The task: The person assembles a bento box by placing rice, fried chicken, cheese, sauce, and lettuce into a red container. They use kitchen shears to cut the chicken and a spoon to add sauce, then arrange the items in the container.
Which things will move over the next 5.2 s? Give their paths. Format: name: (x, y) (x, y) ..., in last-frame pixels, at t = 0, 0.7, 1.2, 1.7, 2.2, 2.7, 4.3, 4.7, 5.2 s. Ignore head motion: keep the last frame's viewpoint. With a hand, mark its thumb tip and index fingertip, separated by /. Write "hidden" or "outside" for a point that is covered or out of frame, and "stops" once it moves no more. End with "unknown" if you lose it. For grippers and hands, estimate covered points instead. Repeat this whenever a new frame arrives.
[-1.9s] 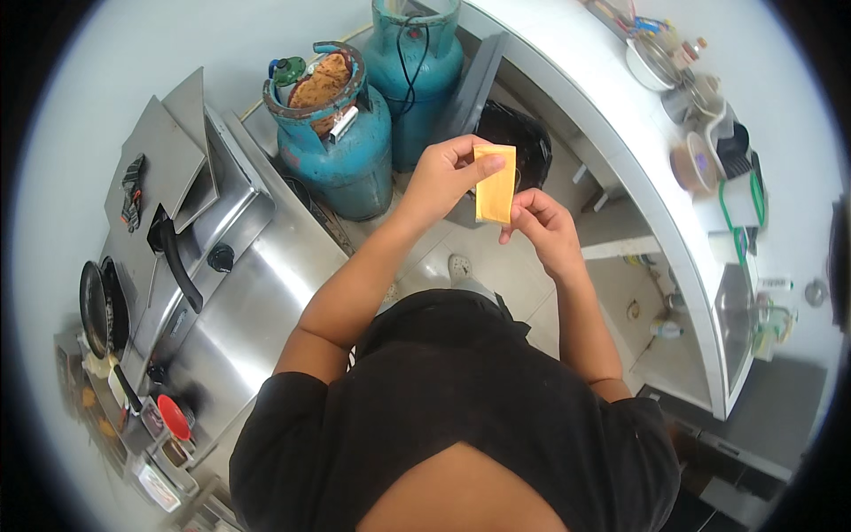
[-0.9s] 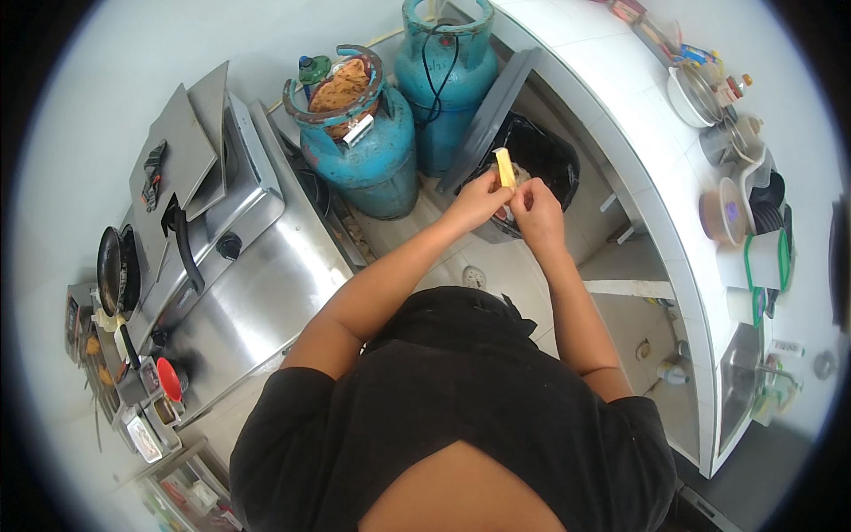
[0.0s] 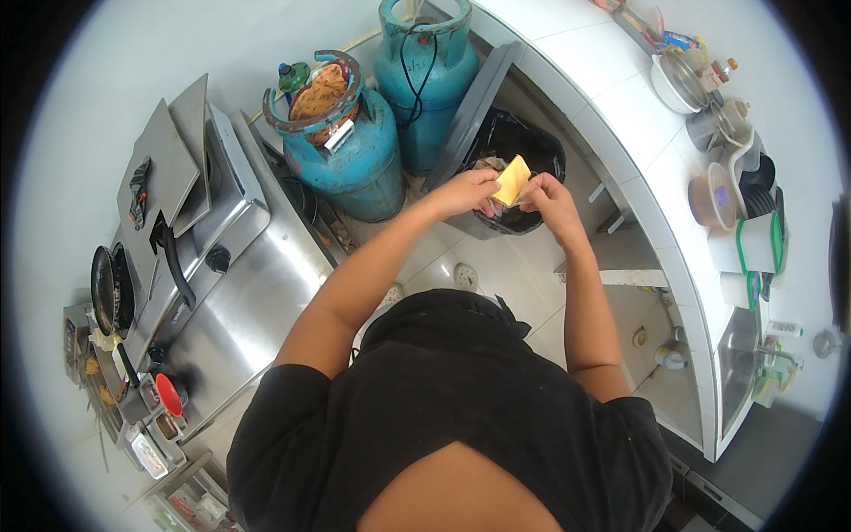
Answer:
yellow cheese slice: (512, 180) (523, 184) (506, 216) (511, 207) (506, 200) (509, 203) (381, 352) (340, 419) outside
clear plastic cheese wrapper: (515, 182) (526, 182) (511, 213) (523, 201) (523, 206) (527, 208) hidden hidden hidden
left hand: (504, 186)/(504, 194) (513, 196)/(511, 187) (515, 200)/(512, 196) (514, 201)/(516, 191) (508, 186)/(508, 178) (509, 188)/(515, 191) (384, 345)/(382, 339) (344, 424)/(337, 419) outside
right hand: (528, 184)/(525, 191) (525, 188)/(523, 194) (524, 196)/(523, 198) (541, 196)/(538, 196) (540, 195)/(530, 201) (535, 190)/(527, 191) (505, 169)/(508, 171) (404, 291)/(404, 284) (297, 368)/(296, 366)

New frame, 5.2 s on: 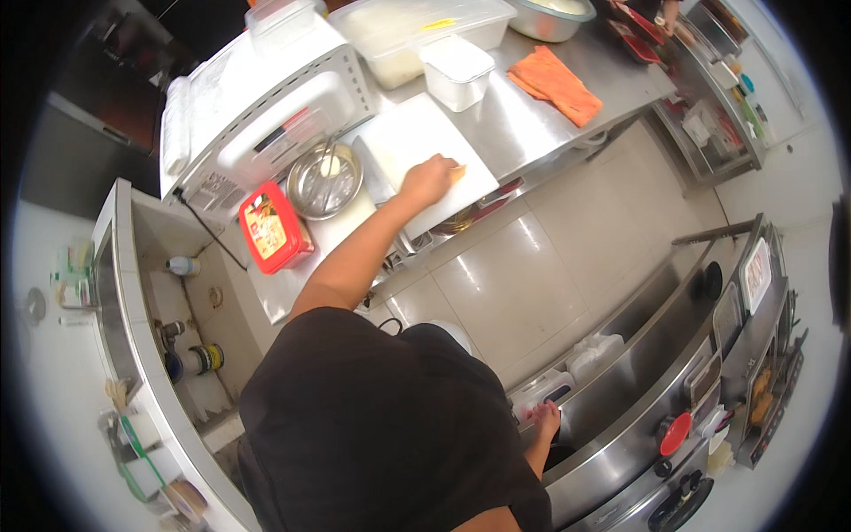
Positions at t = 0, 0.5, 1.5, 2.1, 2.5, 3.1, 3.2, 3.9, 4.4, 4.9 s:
left hand: (450, 176)/(458, 167) (412, 162)/(416, 148) (657, 278)/(668, 269) (689, 299)/(699, 293) (701, 335)/(713, 332) (705, 344)/(719, 341) (705, 343)/(719, 341) (698, 340)/(713, 338) (710, 289)/(723, 288) (717, 377)/(727, 382)
right hand: (543, 405)/(547, 400) (546, 434)/(549, 428) outside outside outside outside outside outside outside outside

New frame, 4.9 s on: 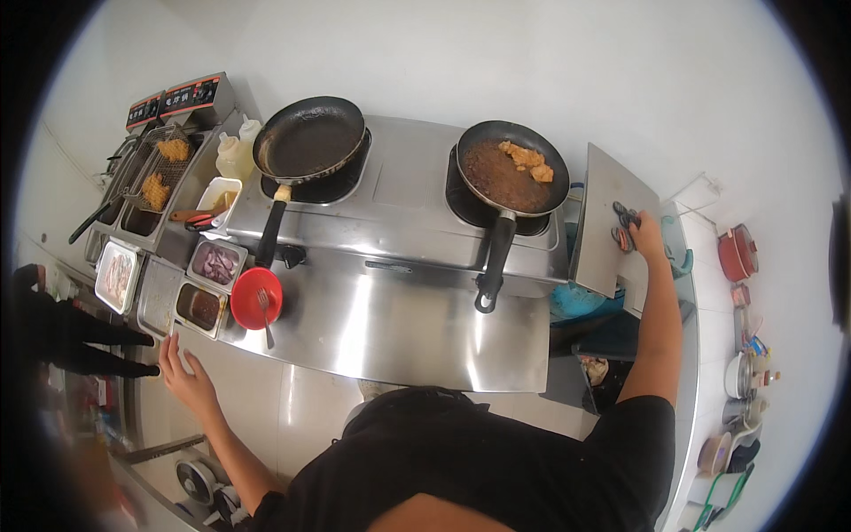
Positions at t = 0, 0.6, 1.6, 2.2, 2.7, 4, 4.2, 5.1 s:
square metal lid with striped glove on handle: (618, 226) (615, 240) hidden (610, 243) stops
metal tongs: (217, 263) (217, 263) (217, 264) (184, 293) (197, 305) (184, 299) (201, 301) (311, 268)
black and red kitchen shears: (201, 219) (201, 219) (201, 219) (201, 219) (207, 213) (257, 279) (276, 310) (434, 366)
left hand: (181, 354)/(170, 336) (194, 358)/(183, 338) (201, 448)/(192, 440) (211, 296)/(229, 291) (219, 321)/(234, 317) (208, 293)/(207, 286) (226, 304)/(229, 296) (314, 301)/(305, 293)
right hand: (632, 223)/(637, 218) (625, 228)/(631, 217) (242, 263)/(244, 257) (221, 312)/(227, 299) (209, 221)/(213, 204) (245, 284)/(245, 255) (269, 322)/(260, 279) (425, 387)/(412, 351)

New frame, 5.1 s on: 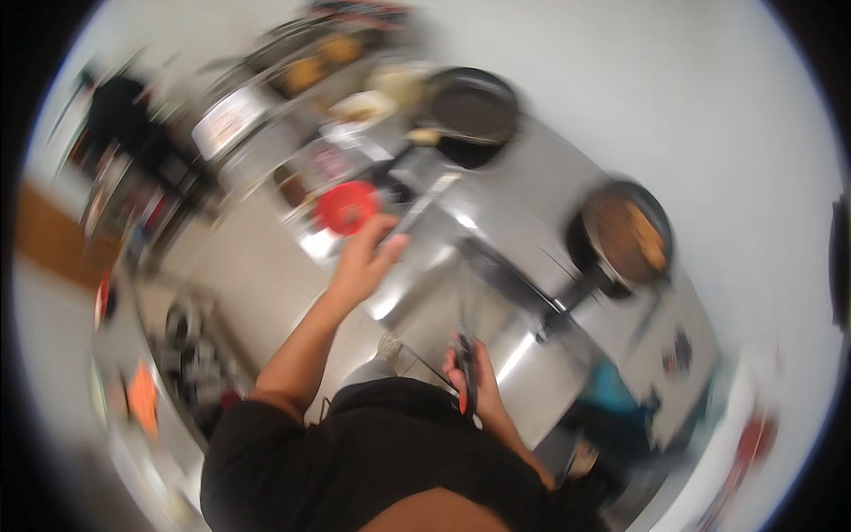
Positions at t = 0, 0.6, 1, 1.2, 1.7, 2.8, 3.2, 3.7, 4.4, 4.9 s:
metal tongs: (418, 210) (167, 307) (150, 378) (158, 394) (145, 347) (169, 359) (189, 437) (175, 443) (505, 152) (630, 202)
black and red kitchen shears: (465, 362) (262, 302) (166, 288) (134, 277) (119, 276) (133, 303) (145, 347) (171, 328) (461, 345) (583, 369)
orange cloth: (142, 398) (142, 398) (142, 398) (142, 398) (143, 363) (165, 375) (196, 445) (193, 449) hidden hidden
red bento box with rice: (104, 299) (104, 299) (104, 299) (104, 299) (109, 304) (132, 345) (153, 388) (150, 398) hidden hidden
left hand: (402, 240)/(397, 230) (171, 321)/(174, 321) (155, 386)/(153, 386) (162, 404)/(160, 404) (151, 359)/(142, 357) (178, 374)/(166, 369) (204, 449)/(193, 449) (183, 442)/(181, 442) (456, 168)/(466, 138) (617, 209)/(617, 194)
right hand: (445, 375)/(455, 337) (259, 320)/(261, 303) (167, 298)/(173, 297) (133, 287)/(138, 286) (121, 281)/(124, 274) (136, 309)/(136, 303) (148, 347)/(145, 345) (172, 334)/(169, 326) (434, 355)/(460, 323) (566, 360)/(579, 360)

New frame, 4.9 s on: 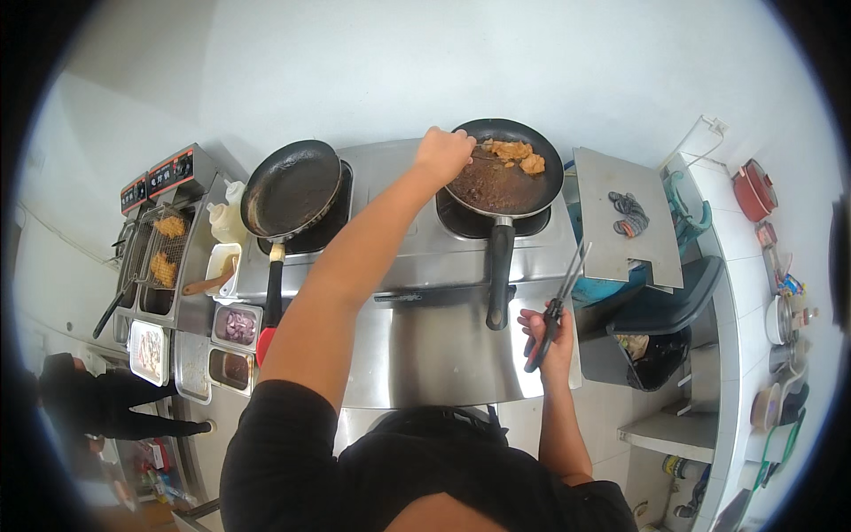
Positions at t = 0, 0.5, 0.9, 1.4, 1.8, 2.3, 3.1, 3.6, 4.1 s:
metal tongs: (476, 146) (491, 141) (488, 146) (471, 165) hidden hidden (490, 157) hidden hidden
black and red kitchen shears: (555, 309) (520, 277) (528, 280) (534, 304) (530, 303) (527, 305) (577, 274) (534, 174) (527, 166)
large fried chicken piece: (508, 150) (515, 147) (516, 147) (501, 169) (509, 172) (507, 155) (497, 147) (492, 146) (484, 149)
black frying pan with sauce: (501, 169) (502, 169) (500, 173) (496, 189) stops
left hand: (470, 161)/(461, 150) (480, 152)/(474, 142) (478, 152)/(469, 146) (460, 179)/(454, 167) (487, 183)/(483, 169) (487, 173)/(486, 170) (472, 164)/(466, 169) (464, 165)/(461, 170) (465, 177)/(460, 173)
right hand: (534, 316)/(546, 302) (495, 294)/(506, 276) (500, 300)/(511, 279) (507, 326)/(515, 304) (504, 326)/(513, 302) (501, 325)/(511, 303) (557, 285)/(572, 265) (521, 174)/(541, 193) (516, 169)/(526, 181)

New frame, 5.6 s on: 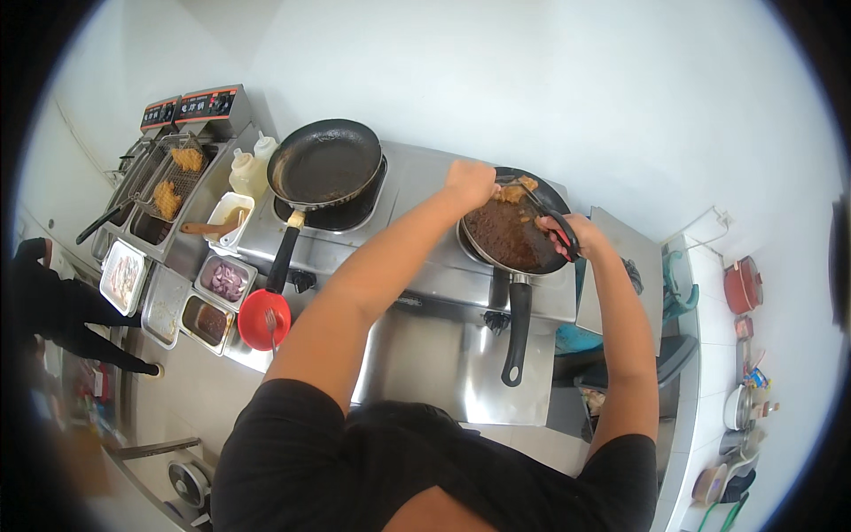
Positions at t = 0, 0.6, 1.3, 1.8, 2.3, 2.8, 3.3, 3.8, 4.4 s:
metal tongs: (503, 184) (500, 206) (521, 208) (535, 209) (518, 192) (472, 183) (231, 257) outside outside
black and red kitchen shears: (548, 215) (583, 211) (592, 222) (600, 221) (597, 213) (577, 205) (329, 192) (135, 490) outside
large fried chicken piece: (515, 190) (550, 175) (569, 184) (577, 183) (565, 167) (529, 153) (233, 178) (127, 511) outside
small fried chicken piece: (547, 220) (547, 220) (549, 214) (544, 211) (544, 193) (504, 170) (229, 228) outside outside
left hand: (496, 190)/(480, 186) (488, 214)/(471, 206) (533, 228)/(533, 227) (528, 216)/(515, 216) (509, 194)/(510, 208) (460, 185)/(470, 199) (222, 281)/(253, 273) outside/(179, 531) outside
right hand: (541, 219)/(549, 233) (581, 219)/(588, 239) (586, 231)/(590, 249) (595, 229)/(596, 245) (595, 223)/(599, 243) (580, 215)/(573, 223) (332, 214)/(345, 203) (139, 496)/(144, 485) outside

